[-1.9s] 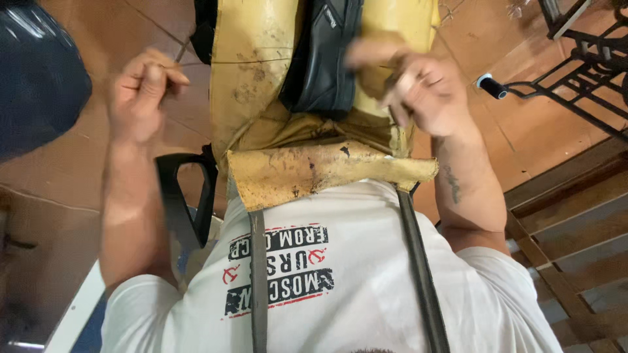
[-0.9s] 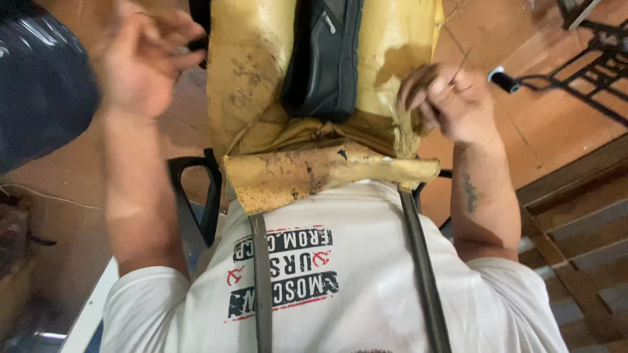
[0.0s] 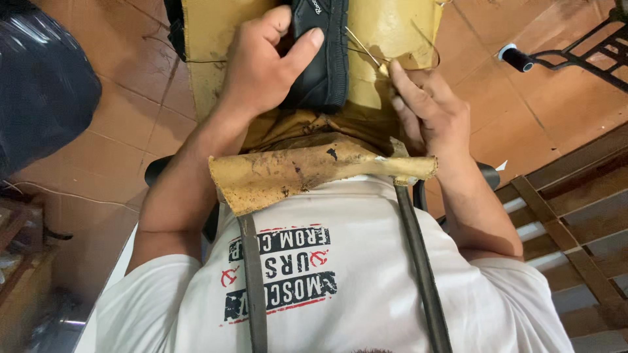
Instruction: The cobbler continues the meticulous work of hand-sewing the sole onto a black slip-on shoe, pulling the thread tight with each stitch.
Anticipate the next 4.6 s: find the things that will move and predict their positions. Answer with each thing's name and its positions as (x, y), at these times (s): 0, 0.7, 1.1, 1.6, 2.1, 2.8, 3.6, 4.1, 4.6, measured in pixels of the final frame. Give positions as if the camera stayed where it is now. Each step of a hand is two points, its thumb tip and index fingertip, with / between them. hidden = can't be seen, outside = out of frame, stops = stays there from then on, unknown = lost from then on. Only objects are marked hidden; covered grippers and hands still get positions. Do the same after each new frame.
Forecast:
black slip-on shoe: (320, 43) (318, 48) (317, 50) (318, 49) (322, 49) (328, 49) (332, 56) (327, 48) (312, 43)
stitching awl: (386, 69) (372, 68) (371, 67) (372, 66) (382, 60) (394, 56) (373, 57) (376, 40) (372, 53)
black sewing thread: (206, 62) (206, 62) (206, 62) (206, 62) (206, 62) (206, 62) (206, 62) (206, 62) (275, 57)
left hand: (319, 39)/(300, 56) (314, 44)/(297, 63) (314, 44)/(296, 63) (313, 43)/(291, 64) (319, 45)/(284, 72) (322, 59)/(308, 65) (327, 63)/(323, 70) (316, 51)/(314, 1) (255, 59)/(252, 60)
right hand: (399, 96)/(393, 73) (391, 92)/(378, 72) (389, 91)/(377, 71) (403, 94)/(381, 70) (404, 83)/(388, 62) (424, 60)/(403, 59) (398, 67)/(373, 55) (415, 44)/(387, 39) (412, 68)/(382, 54)

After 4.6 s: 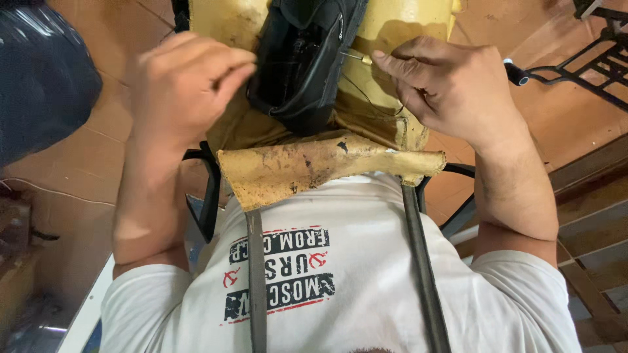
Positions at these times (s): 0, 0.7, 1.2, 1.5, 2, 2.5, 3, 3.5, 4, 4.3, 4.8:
black slip-on shoe: (310, 51) (312, 61) (313, 63) (313, 64) (315, 62) (330, 73) (339, 69) (324, 63) (313, 67) stops
stitching awl: (368, 61) (360, 69) (360, 71) (360, 72) (362, 76) (377, 108) (441, 131) (417, 94) (392, 69) (405, 104) (447, 87)
black sewing thread: (275, 63) (305, 56) (305, 56) (305, 54) (307, 62) (330, 102) (394, 118) (376, 81) (344, 61) (355, 99) (356, 72)
left hand: (255, 65)/(253, 66) (310, 59)/(308, 52) (305, 61)/(307, 60) (300, 57)/(304, 58) (304, 75)/(303, 73) (323, 108)/(320, 108) (328, 107)/(326, 103) (288, 60)/(302, 70) (281, 56)/(301, 63) (291, 53)/(309, 56) (280, 55)/(301, 60)
right hand: (406, 75)/(377, 62) (395, 82)/(368, 68) (386, 84)/(368, 70) (387, 86)/(368, 71) (389, 93)/(362, 71) (371, 107)/(393, 113) (437, 140)/(447, 138) (394, 115)/(414, 94) (357, 73)/(359, 74) (370, 118)/(374, 107) (422, 87)/(396, 69)

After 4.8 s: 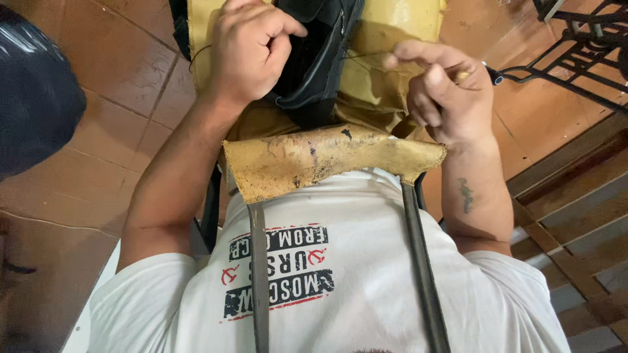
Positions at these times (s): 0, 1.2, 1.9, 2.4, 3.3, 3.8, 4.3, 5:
black slip-on shoe: (318, 47) (318, 47) (318, 47) (318, 47) (332, 36) (329, 43) (332, 47) (342, 45)
stitching awl: (455, 78) (388, 73) (419, 130) (435, 105) (416, 112) (382, 87) (378, 82) (394, 73)
black sewing thread: (365, 56) (223, 59) (243, 62) (231, 56) (389, 74) stops
left hand: (280, 32)/(302, 39) (130, 67)/(147, 56) outside/(84, 46) outside/(108, 30) (332, 70)/(316, 55) (322, 65)/(302, 69) (323, 68)/(303, 69) (333, 72)/(325, 68)
right hand: (431, 77)/(402, 56) (339, 95)/(371, 27) (399, 137)/(393, 153) (416, 110)/(404, 127) (398, 136)/(389, 124) (398, 112)/(394, 95) (401, 108)/(390, 91) (416, 97)/(399, 79)

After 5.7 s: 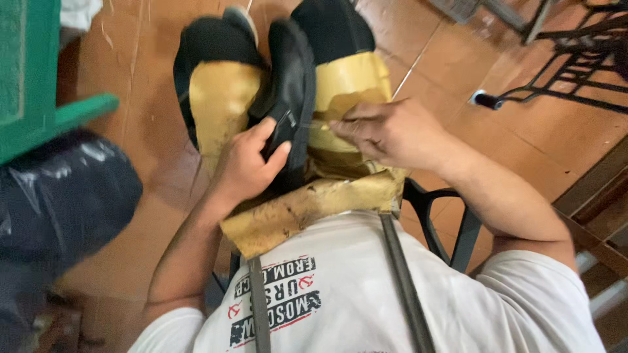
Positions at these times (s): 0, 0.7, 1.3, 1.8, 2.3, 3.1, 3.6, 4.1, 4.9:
black slip-on shoe: (289, 100) (287, 115) (280, 121) (281, 124) (281, 123) (288, 131) (297, 136) (287, 137) (281, 120)
stitching awl: (327, 127) (331, 127) (321, 131) (321, 132) (321, 131) (331, 146) (359, 159) (374, 162) (350, 128)
black sewing thread: (275, 133) (244, 133) (274, 133) (274, 134) (274, 133) (287, 150) (302, 156) (332, 160) (310, 140)
left hand: (287, 151)/(273, 151) (212, 139)/(212, 136) (275, 135)/(277, 134) (274, 138)/(276, 143) (273, 136)/(275, 138) (284, 157)/(286, 155) (298, 165)/(299, 167) (267, 157)/(280, 149) (265, 127)/(281, 119)
right hand: (348, 142)/(336, 136) (356, 142)/(338, 134) (347, 135)/(324, 130) (347, 135)/(325, 130) (347, 135)/(327, 130) (328, 147)/(351, 149) (373, 156)/(376, 164) (363, 175)/(366, 176) (324, 145)/(329, 146)

